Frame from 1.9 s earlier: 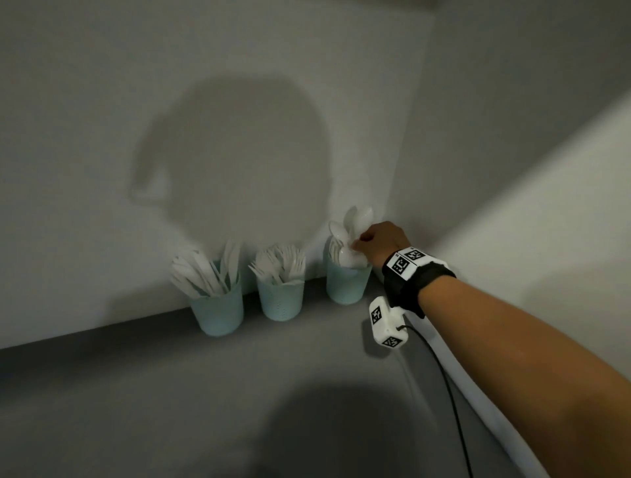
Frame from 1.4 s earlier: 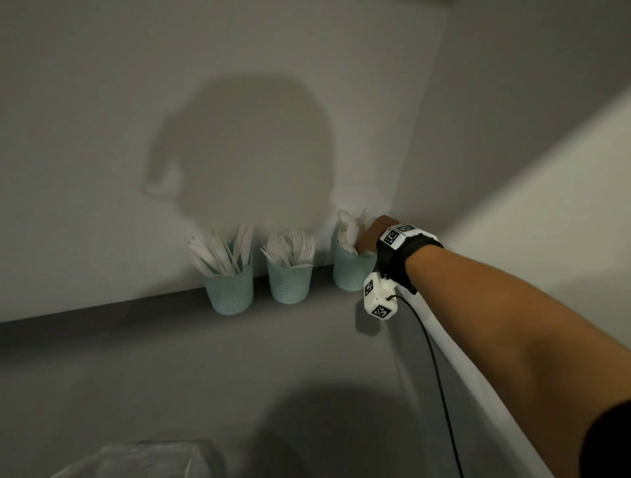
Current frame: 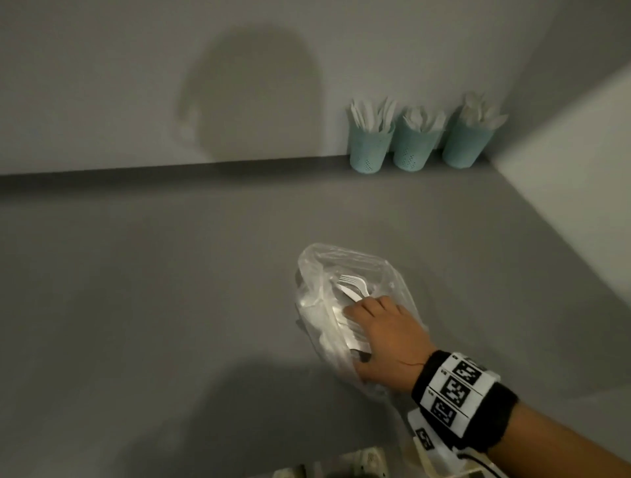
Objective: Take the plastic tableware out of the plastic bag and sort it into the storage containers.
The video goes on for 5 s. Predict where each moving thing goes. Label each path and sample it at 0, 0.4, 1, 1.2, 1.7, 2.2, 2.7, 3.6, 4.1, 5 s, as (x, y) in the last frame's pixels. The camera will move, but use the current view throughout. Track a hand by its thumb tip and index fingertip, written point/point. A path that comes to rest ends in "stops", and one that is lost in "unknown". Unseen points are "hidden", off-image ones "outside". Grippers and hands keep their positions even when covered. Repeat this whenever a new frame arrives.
clear plastic bag: hidden hidden (344, 353) (335, 356) (320, 344) (327, 313) (337, 305) (308, 234) stops
bunch of white plastic cutlery: (347, 315) (347, 315) (339, 359) (334, 360) (322, 333) (392, 262) (411, 254) (413, 226) (371, 246) (429, 237)
white plastic spoon: hidden hidden (324, 408) (325, 409) (355, 347) (389, 276) (413, 258) (428, 209) (363, 232) (437, 179)

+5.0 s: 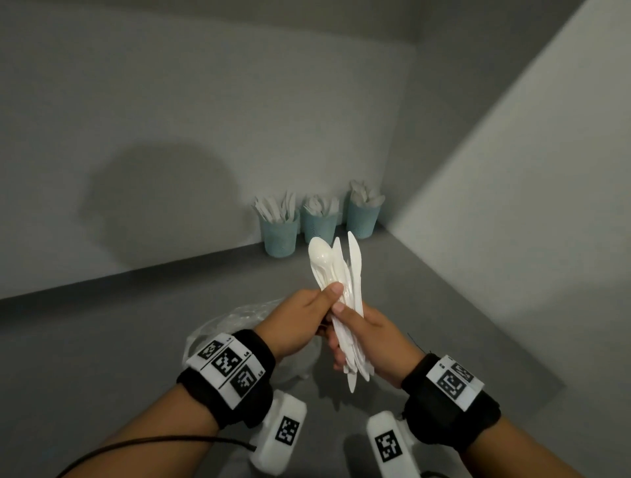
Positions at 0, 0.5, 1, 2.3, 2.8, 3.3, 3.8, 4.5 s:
bunch of white plastic cutlery: (345, 307) (362, 254) (364, 230) (346, 210) (345, 210) (360, 216) (367, 218) (414, 210)
white plastic knife: hidden hidden (335, 220) (274, 191) (289, 199) hidden hidden hidden
white plastic spoon: (324, 271) (336, 226) (341, 210) (327, 187) (325, 189) (333, 201) (334, 204) (365, 179)
white plastic fork: hidden (365, 229) (373, 209) hidden hidden (363, 197) (372, 200) (421, 192)
left hand: (340, 283)/(347, 321) (351, 241)/(363, 243) (357, 223)/(362, 230) (286, 200)/(280, 205) (293, 190)/(289, 193) (347, 209)/(349, 215) (345, 211)/(348, 206) (373, 184)/(366, 187)
right hand: (332, 302)/(327, 321) (359, 251)/(342, 248) (365, 232)/(351, 228) (339, 208)/(331, 208) (338, 211)/(331, 208) (351, 221)/(343, 209) (360, 222)/(352, 220) (406, 208)/(400, 218)

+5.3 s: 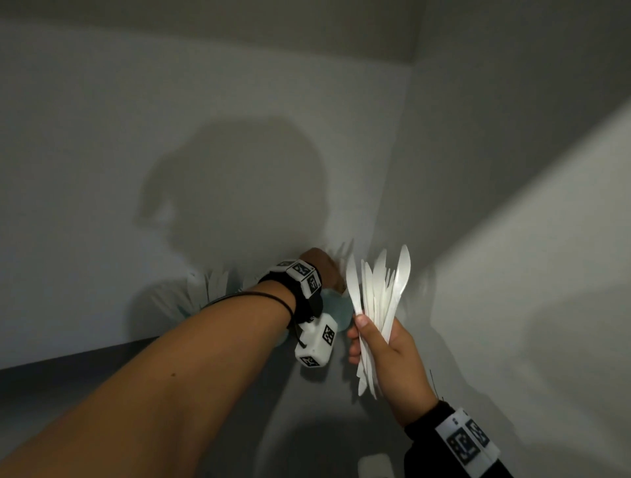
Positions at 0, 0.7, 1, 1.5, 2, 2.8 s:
bunch of white plastic cutlery: (375, 315) (359, 312) (317, 316) (283, 349) (246, 363) (165, 328)
white plastic fork: (388, 286) (375, 280) (325, 300) (292, 314) (247, 332) (247, 278)
left hand: (333, 279)/(330, 272) (323, 282)/(334, 283) (344, 324)/(345, 332) (297, 326)/(320, 330) (259, 348)/(277, 351) (182, 313)/(182, 334)
right hand: (361, 314)/(350, 318) (347, 311)/(338, 305) (303, 345)/(297, 318) (298, 344)/(285, 341) (264, 357)/(250, 349) (243, 269)/(250, 284)

